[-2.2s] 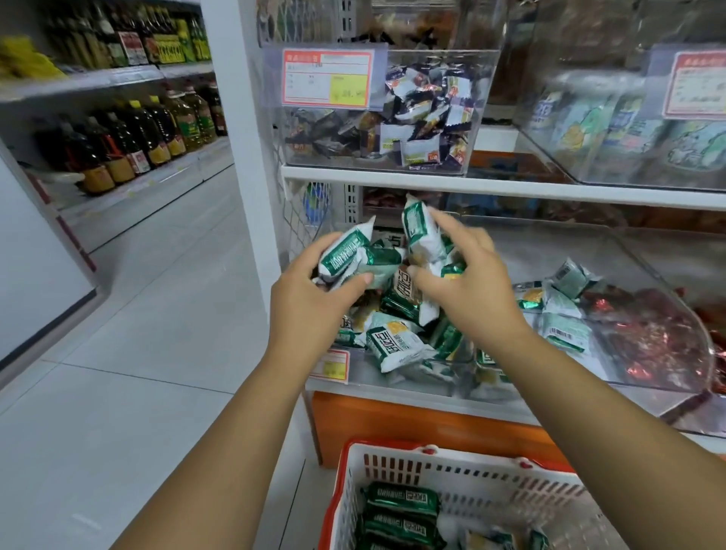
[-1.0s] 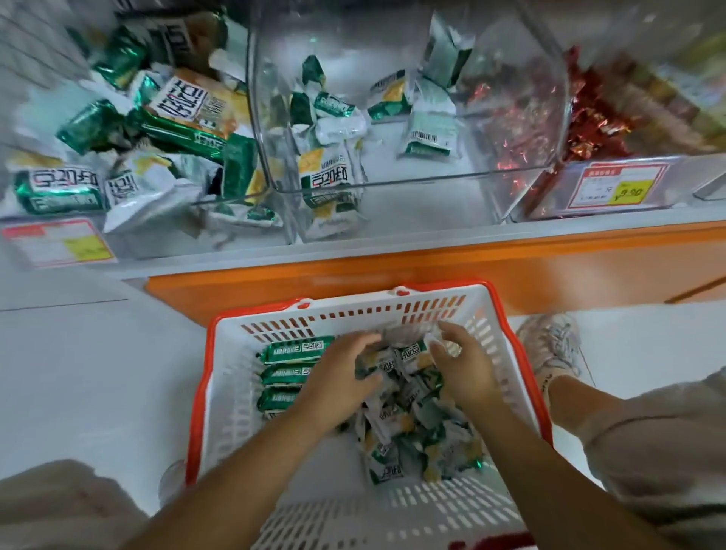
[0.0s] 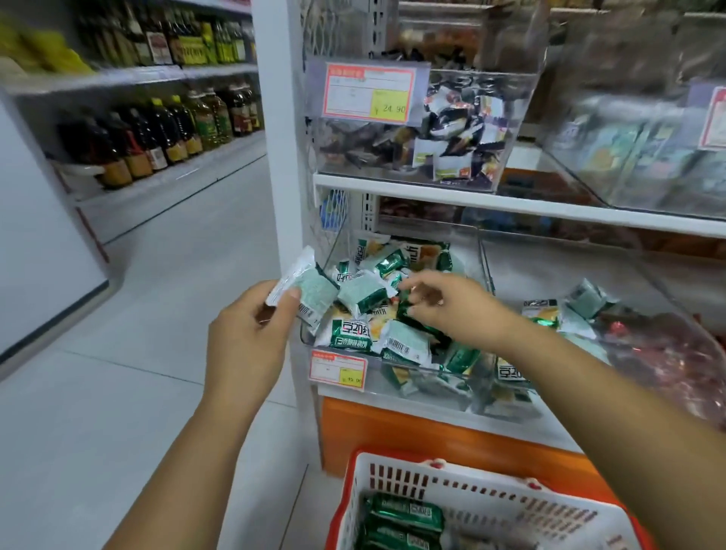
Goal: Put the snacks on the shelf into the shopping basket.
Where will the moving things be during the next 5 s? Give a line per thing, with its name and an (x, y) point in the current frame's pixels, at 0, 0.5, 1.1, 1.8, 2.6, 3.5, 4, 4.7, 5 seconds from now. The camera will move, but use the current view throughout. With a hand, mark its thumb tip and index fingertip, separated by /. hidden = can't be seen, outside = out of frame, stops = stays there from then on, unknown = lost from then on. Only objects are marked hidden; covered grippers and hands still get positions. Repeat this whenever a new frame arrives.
small green-white snack packet: (305, 290) (296, 297) (317, 327) outside hidden hidden hidden hidden hidden
bunch of small green-white snack packets: (403, 342) (346, 304) (359, 305) outside hidden hidden hidden hidden hidden
bunch of small green-white snack packets: (461, 358) (461, 358) (461, 358) (461, 358) (461, 358) (461, 346) (455, 315) (497, 419) outside
pair of small green-white snack packets: (510, 370) (510, 370) (510, 370) (510, 370) (510, 370) (508, 362) (509, 355) (611, 405) outside
left hand: (293, 288)/(303, 290) (276, 291)/(286, 290) (304, 325)/(319, 325) outside (459, 368)/(474, 353) (481, 358)/(462, 323) (457, 322)/(450, 292) (499, 420)/(495, 386) outside/(515, 541)
right hand: (407, 311)/(395, 285) (324, 348)/(337, 277) (352, 346)/(367, 284) outside (576, 420)/(573, 409) (494, 371)/(495, 346) (496, 368)/(518, 339) (598, 413)/(601, 374) outside

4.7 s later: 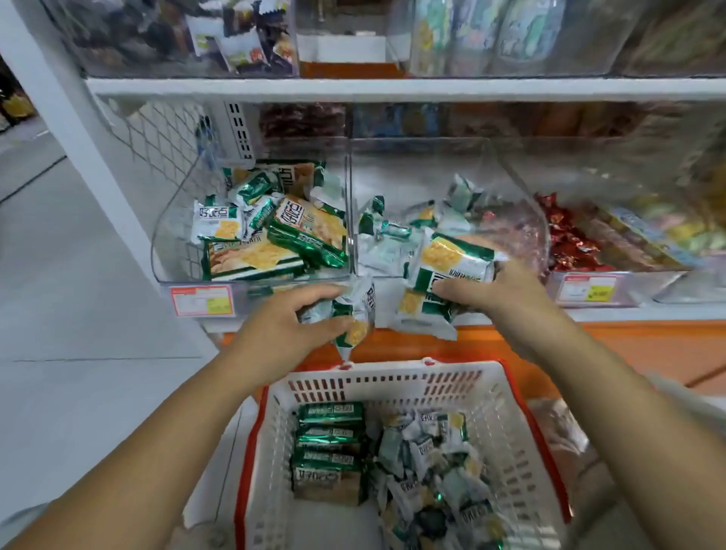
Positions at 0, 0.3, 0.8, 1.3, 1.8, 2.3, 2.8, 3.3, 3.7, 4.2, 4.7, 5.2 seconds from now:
bunch of small green-white snack packets: (346, 312) (418, 435) (429, 457) hidden hidden hidden hidden hidden hidden hidden hidden hidden
pair of small green-white snack packets: (445, 278) (476, 449) (461, 445) hidden hidden hidden hidden hidden hidden hidden hidden hidden
large green-yellow biscuit pack: (309, 230) (309, 230) (309, 230) (309, 230) (310, 238) (235, 215) (100, 254) (85, 270) (130, 298) (186, 391) (231, 442) (323, 533)
large green-yellow biscuit pack: (252, 259) (252, 259) (252, 259) (252, 259) (252, 259) (253, 256) (255, 253) (254, 244) (284, 228) (336, 487) (319, 514) (316, 511)
left hand: (352, 314)/(350, 285) (428, 439)/(413, 415) (420, 451)/(416, 426) (226, 255)/(233, 236) (207, 245)/(211, 221) (244, 233)/(226, 199) (107, 264)/(101, 244) (85, 277)/(88, 260) (126, 307)/(138, 286) (182, 402)/(188, 376) (238, 447)/(242, 420) (268, 474)/(257, 426)
right hand: (428, 286)/(436, 253) (472, 467)/(474, 444) (475, 437)/(475, 423) (311, 220)/(293, 207) (289, 231)/(269, 221) (214, 184)/(234, 176) (277, 229)/(291, 213) (266, 253)/(289, 236) (308, 253)/(323, 229) (346, 483)/(358, 452) (334, 473)/(349, 472) (351, 519)/(357, 491)

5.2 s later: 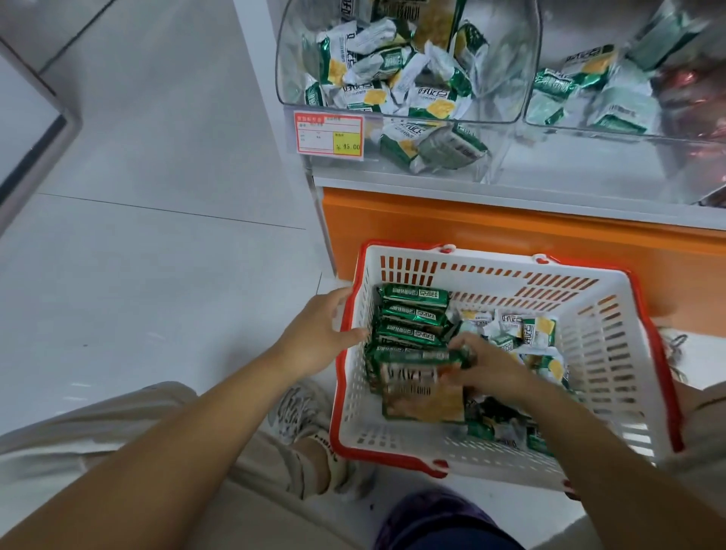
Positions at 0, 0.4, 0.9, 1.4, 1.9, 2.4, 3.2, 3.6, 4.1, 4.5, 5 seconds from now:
large green-yellow biscuit pack: (420, 20) (420, 20) (420, 20) (421, 18) outside (445, 268) (415, 292) stops
bunch of small green-white snack packets: hidden hidden hidden hidden hidden hidden hidden (368, 43) (366, 32) (375, 50) (372, 82)
bunch of small green-white snack packets: hidden hidden hidden hidden hidden hidden hidden (398, 33) (396, 49) (398, 44) outside
left hand: (372, 328)/(356, 285) (366, 339)/(356, 297) (355, 64)/outside (312, 33)/outside (358, 23)/outside (397, 221)/(390, 188) (420, 58)/(421, 27) (373, 56)/(354, 7) (376, 45)/outside (385, 49)/(382, 40) (362, 95)/(362, 76)
right hand: (441, 380)/(449, 360) (440, 378)/(453, 359) (487, 10)/outside outside outside (461, 243)/(453, 221) (553, 14)/outside (421, 32)/outside (403, 80)/(393, 51) (403, 72)/(383, 39) (443, 20)/outside

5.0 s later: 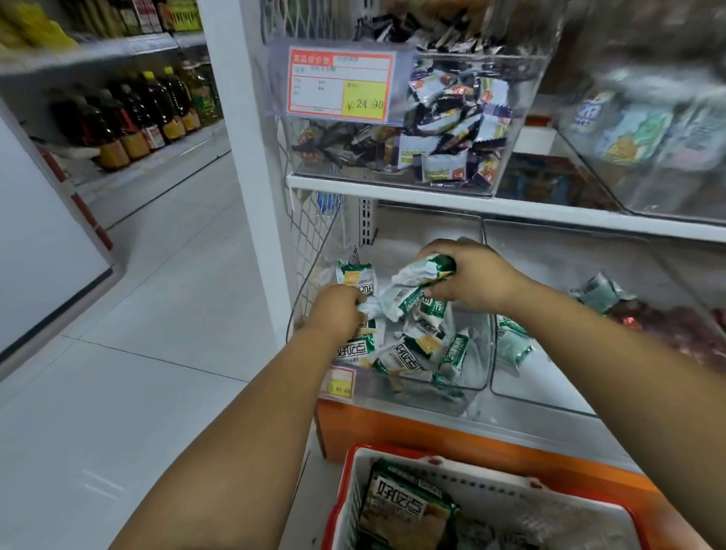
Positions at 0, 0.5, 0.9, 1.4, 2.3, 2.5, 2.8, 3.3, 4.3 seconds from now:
bunch of small green-white snack packets: (370, 308) (443, 350) outside hidden hidden hidden hidden hidden hidden
bunch of small green-white snack packets: (415, 284) (549, 375) outside outside hidden hidden hidden hidden hidden
small green-white snack packet: hidden (534, 328) (534, 328) (534, 328) (531, 337) (534, 338) (533, 340) (559, 326) outside
small green-white snack packet: (551, 312) (551, 312) (551, 312) (551, 312) (548, 314) (541, 311) (539, 314) (557, 333) outside
left hand: (361, 320)/(362, 302) (423, 344)/(429, 337) outside (556, 522)/(561, 493) (553, 357)/(527, 311) (553, 361)/(535, 315) (561, 355)/(540, 327) (579, 341)/(568, 302) outside
right hand: (424, 293)/(417, 260) (521, 377)/(529, 334) outside (586, 506)/(581, 481) (556, 349)/(555, 305) (556, 347)/(553, 299) (555, 326)/(555, 320) (542, 340)/(555, 316) outside

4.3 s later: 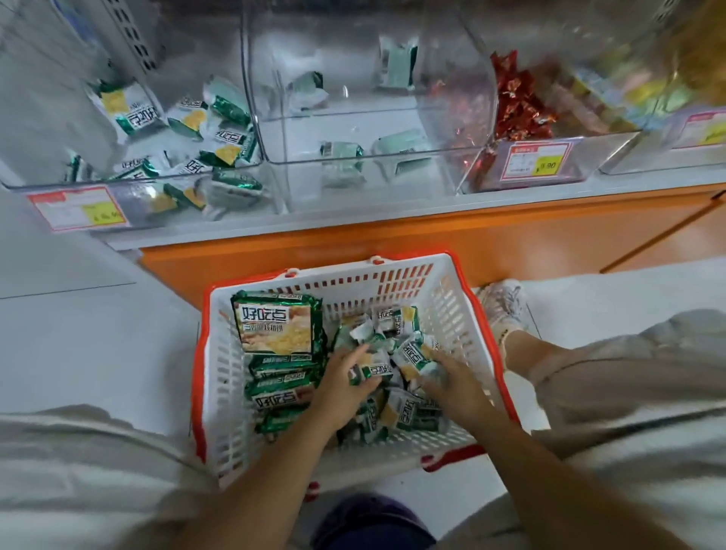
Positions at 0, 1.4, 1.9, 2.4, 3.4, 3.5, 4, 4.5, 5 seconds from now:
pair of small green-white snack packets: (230, 145) (249, 153) (242, 157) (247, 156) (199, 78) (238, 128) (371, 339) hidden hidden
pair of small green-white snack packets: (372, 155) (321, 164) (321, 154) (319, 159) (341, 89) (358, 138) (407, 341) hidden hidden
left hand: (380, 375)/(373, 345) (249, 152)/(235, 114) (220, 152)/(217, 145) (245, 155)/(211, 107) (186, 84)/outside (231, 143)/(189, 36) (383, 364)/(365, 318) (251, 186)/(258, 147) (215, 169)/(206, 126)
right hand: (412, 381)/(427, 351) (315, 177)/(320, 154) (324, 176)/(323, 146) (319, 178)/(318, 149) (327, 121)/(350, 77) (341, 166)/(367, 127) (405, 358)/(418, 339) (363, 215)/(353, 202) (307, 105)/(302, 77)

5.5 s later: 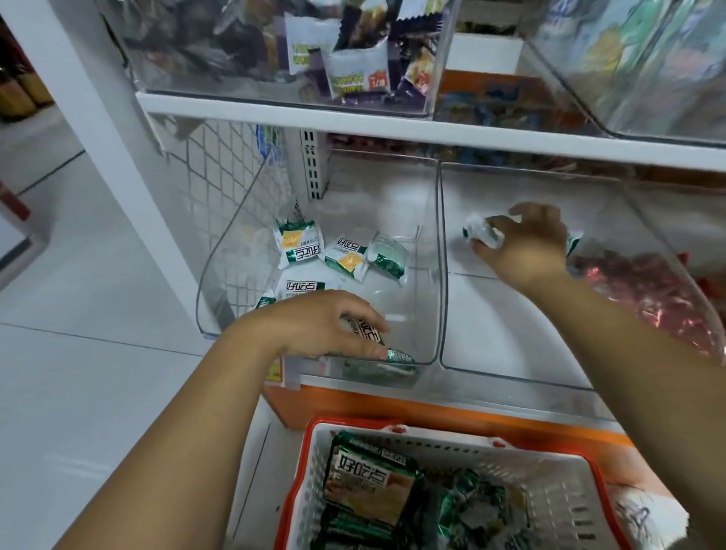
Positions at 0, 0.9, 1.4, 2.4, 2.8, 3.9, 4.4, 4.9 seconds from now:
bunch of small green-white snack packets: (372, 338) (380, 344) (387, 330) outside outside hidden hidden hidden
small green-white snack packet: (482, 231) (472, 287) (469, 303) outside hidden hidden hidden hidden
small green-white snack packet: (569, 243) (522, 299) (496, 331) outside hidden hidden hidden hidden
pair of small green-white snack packets: (301, 290) (301, 290) (301, 290) (301, 290) (301, 290) (304, 305) (408, 237) (509, 274)
pair of small green-white snack packets: (368, 257) (368, 257) (368, 257) (368, 257) (368, 257) (368, 257) (368, 257) (387, 254)
left hand: (390, 350)/(394, 327) (388, 338)/(398, 319) (384, 332)/(390, 314) outside (327, 381)/(335, 335) (226, 332)/(222, 291) (303, 303)/(301, 257) (396, 253)/(358, 239)
right hand: (476, 239)/(489, 228) (470, 294)/(470, 285) (472, 319)/(474, 299) outside (491, 467)/(480, 459) (298, 336)/(294, 288) (392, 260)/(423, 200) (505, 289)/(531, 248)

